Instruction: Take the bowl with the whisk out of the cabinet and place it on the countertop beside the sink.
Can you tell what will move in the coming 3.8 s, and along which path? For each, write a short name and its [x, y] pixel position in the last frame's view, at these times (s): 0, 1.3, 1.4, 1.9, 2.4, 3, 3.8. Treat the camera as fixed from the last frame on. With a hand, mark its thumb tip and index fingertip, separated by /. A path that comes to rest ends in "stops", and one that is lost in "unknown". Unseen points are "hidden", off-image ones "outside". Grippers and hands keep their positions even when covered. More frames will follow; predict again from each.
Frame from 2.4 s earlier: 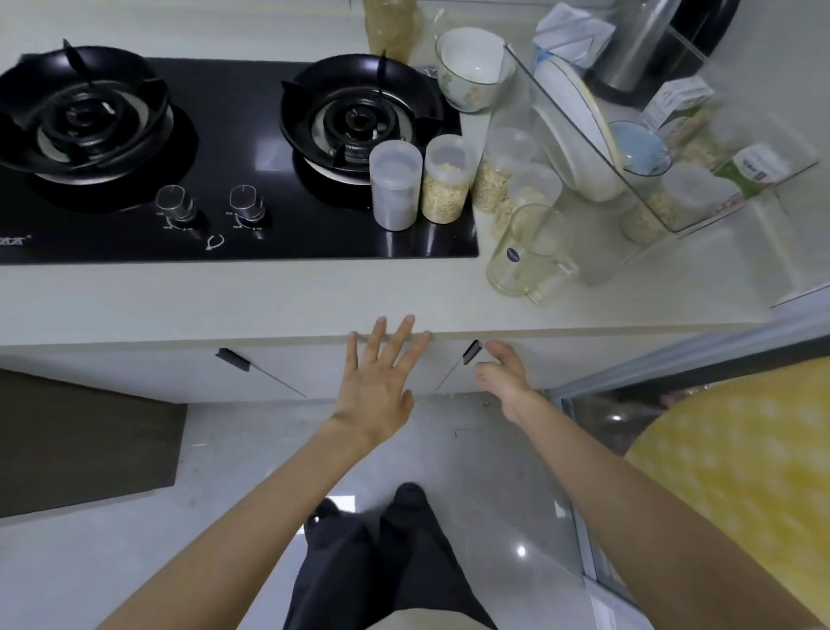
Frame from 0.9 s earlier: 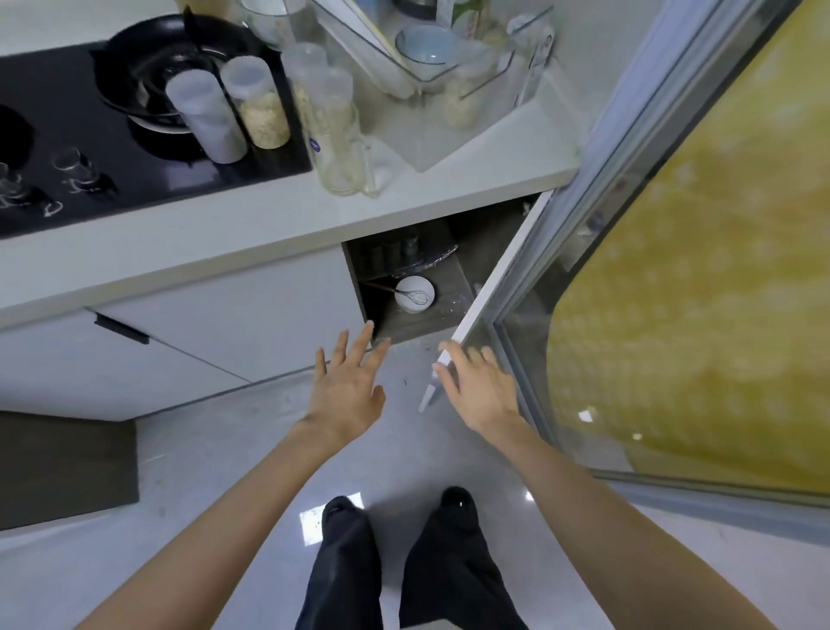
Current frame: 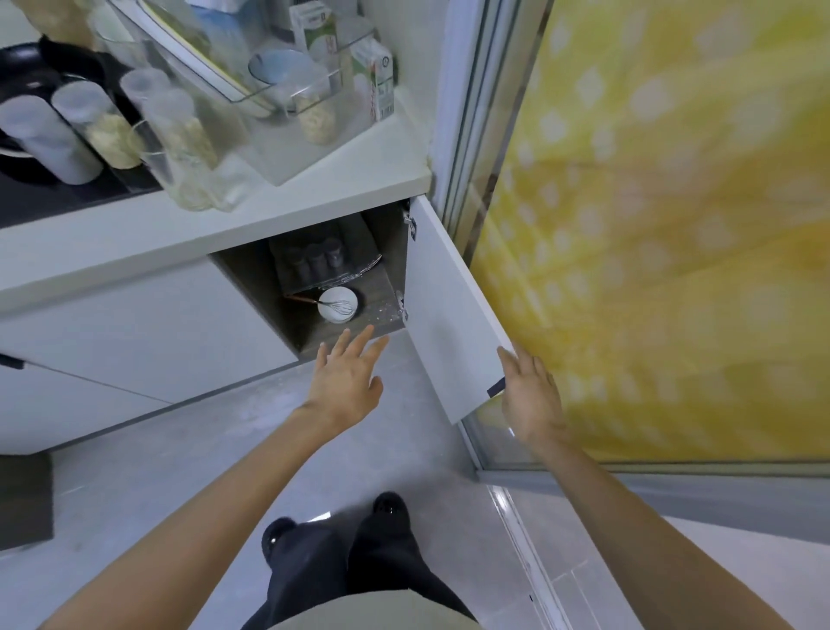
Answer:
white cabinet door: [451, 312] [427, 305] stops
whisk with orange handle: [320, 303] [320, 303] [320, 303] [320, 303] [321, 304] [326, 319] [291, 325]
left hand: [377, 373]/[384, 329] [303, 327]/[307, 326] [308, 326]/[312, 327] [323, 324]/[324, 325] [316, 322]/[320, 323] [337, 311]/[338, 312] [316, 314]/[309, 311]
right hand: [519, 391]/[506, 346] [352, 316]/[352, 316] [354, 317]/[354, 317] [353, 315]/[354, 314] [345, 317]/[348, 312] [360, 323]/[359, 314] [352, 327]/[344, 317]

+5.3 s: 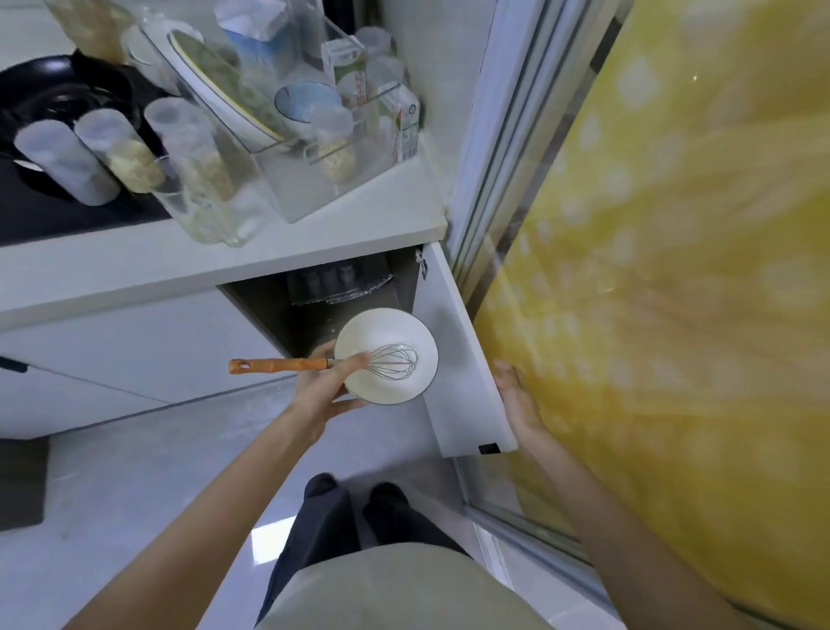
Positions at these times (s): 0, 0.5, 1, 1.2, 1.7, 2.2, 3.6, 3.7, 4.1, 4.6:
white cabinet door: [460, 357] [406, 354] [385, 310] [385, 310] [385, 310] hidden hidden hidden hidden hidden
white bowl with dark rim: [385, 356] [309, 362] [182, 393] [87, 427] outside outside hidden hidden hidden hidden
whisk with orange handle: [329, 362] [245, 384] [101, 440] outside outside hidden hidden hidden hidden hidden
left hand: [370, 355]/[350, 342] [289, 364]/[273, 356] [148, 406]/[140, 397] [37, 450]/[36, 438] outside unknown
right hand: [502, 362]/[493, 361] [414, 353]/[408, 357] [261, 344]/[252, 354] [135, 375]/[136, 380] outside outside unknown

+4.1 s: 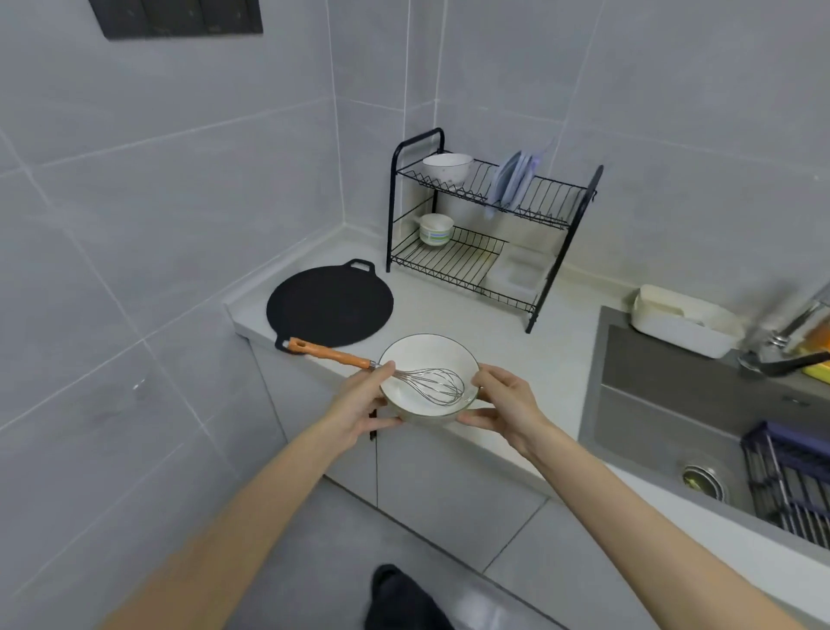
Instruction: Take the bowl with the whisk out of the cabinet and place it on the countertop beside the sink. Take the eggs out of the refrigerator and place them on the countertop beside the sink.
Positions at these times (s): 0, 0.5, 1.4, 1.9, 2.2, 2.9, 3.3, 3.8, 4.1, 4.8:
white bowl with dark rim: [428, 377] [422, 306] [432, 298] stops
whisk with orange handle: [376, 366] [387, 294] [406, 279] stops
left hand: [397, 366]/[399, 371] [392, 293]/[394, 299] [409, 279]/[414, 282] [410, 282]/[416, 283] [406, 276]/[411, 278] [397, 312]/[401, 314] [291, 419]/[297, 406] outside unknown
right hand: [471, 384]/[460, 371] [449, 307]/[445, 303] [451, 300]/[450, 294] [454, 305]/[454, 299] [461, 299]/[465, 295] [451, 323]/[443, 314] [358, 395]/[342, 386] outside unknown

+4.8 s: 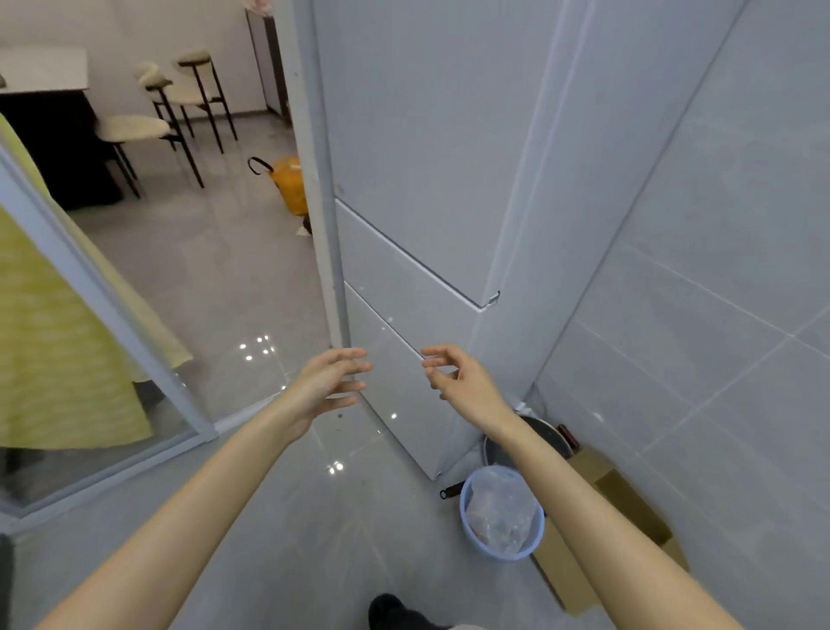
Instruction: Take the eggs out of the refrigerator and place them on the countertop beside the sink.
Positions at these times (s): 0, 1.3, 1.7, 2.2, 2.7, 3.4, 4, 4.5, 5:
upper refrigerator door: [434, 143] [434, 143] [449, 124] [462, 125] [418, 139] [378, 245] [516, 243] [597, 57] [597, 57]
left hand: [367, 365]/[369, 353] [286, 176]/[295, 173] [337, 170]/[342, 157] [338, 166]/[335, 159] [273, 189]/[285, 166] [168, 297]/[166, 259] [121, 411]/[154, 390] [81, 200]/[52, 128] [265, 143]/[321, 126]
right hand: [429, 368]/[420, 353] [325, 207]/[328, 202] [349, 206]/[353, 202] [341, 202]/[352, 187] [269, 205]/[284, 173] [148, 319]/[173, 279] [92, 450]/[146, 432] outside [147, 154]/[196, 140]

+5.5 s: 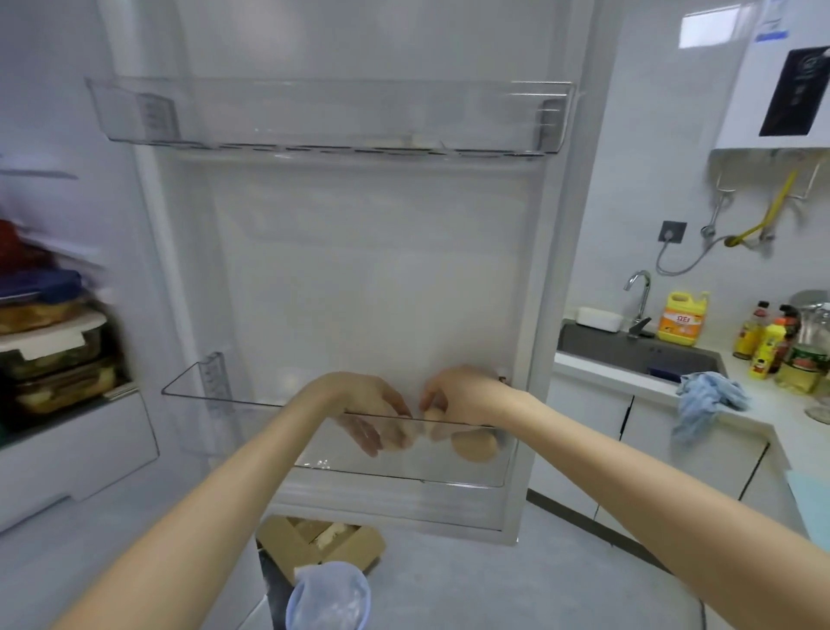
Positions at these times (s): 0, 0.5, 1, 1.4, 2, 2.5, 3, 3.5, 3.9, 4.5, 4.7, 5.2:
pale egg: [399, 434] [399, 393] [507, 383] [760, 443] [767, 408] [656, 349] [579, 313] [517, 297] [478, 297] [459, 309] [459, 314] [462, 316]
pale egg: [437, 422] [439, 392] [580, 389] outside outside [701, 352] [605, 317] [535, 296] [496, 295] [472, 309] stops
left hand: [405, 444]/[411, 432] [406, 410]/[411, 394] [519, 402]/[497, 358] [766, 462]/[721, 412] [779, 423]/[743, 393] [667, 357]/[646, 343] [585, 319]/[572, 311] [521, 303]/[511, 298] [482, 303]/[475, 298] [463, 312]/[460, 308] [462, 317]/[460, 313] [463, 320]/[464, 315]
right hand: [431, 432]/[421, 408] [442, 402]/[426, 378] [564, 414]/[565, 365] [814, 483]/[814, 427] [826, 445]/[823, 409] [692, 365]/[690, 344] [600, 326]/[597, 313] [533, 302]/[530, 294] [494, 300]/[492, 294] [471, 311]/[471, 308] [468, 314]/[468, 312] [469, 317]/[467, 314]

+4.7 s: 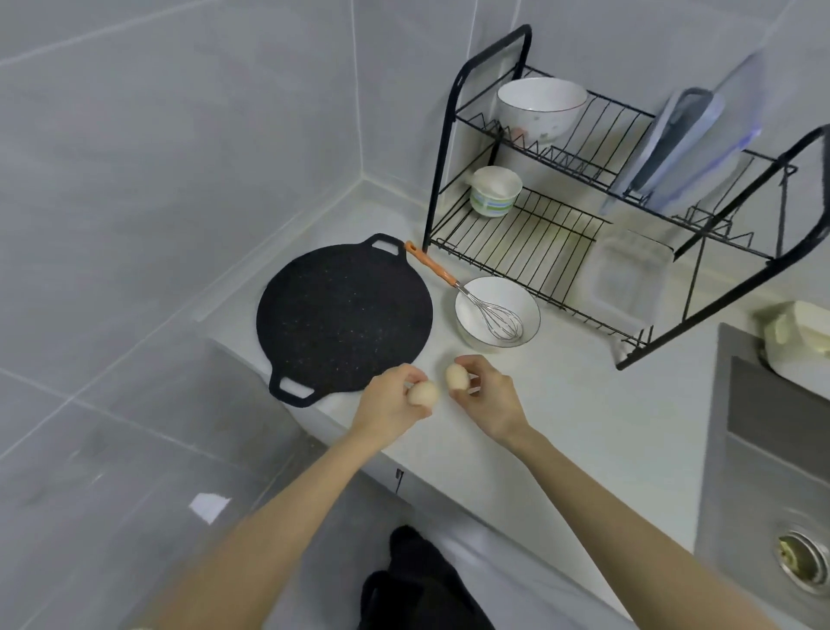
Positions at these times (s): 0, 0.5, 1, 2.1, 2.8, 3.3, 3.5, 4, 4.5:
pale egg: [423, 395] [432, 375] [435, 375] hidden hidden hidden hidden hidden hidden
pale egg: [456, 377] [453, 359] [457, 359] [449, 386] [449, 386] hidden hidden hidden hidden
left hand: [430, 411]/[426, 382] [435, 392]/[439, 367] [437, 392]/[437, 359] [407, 554]/[402, 506] unknown
right hand: [454, 389]/[453, 366] [457, 375]/[450, 355] [461, 373]/[457, 350] [514, 535]/[492, 492] unknown

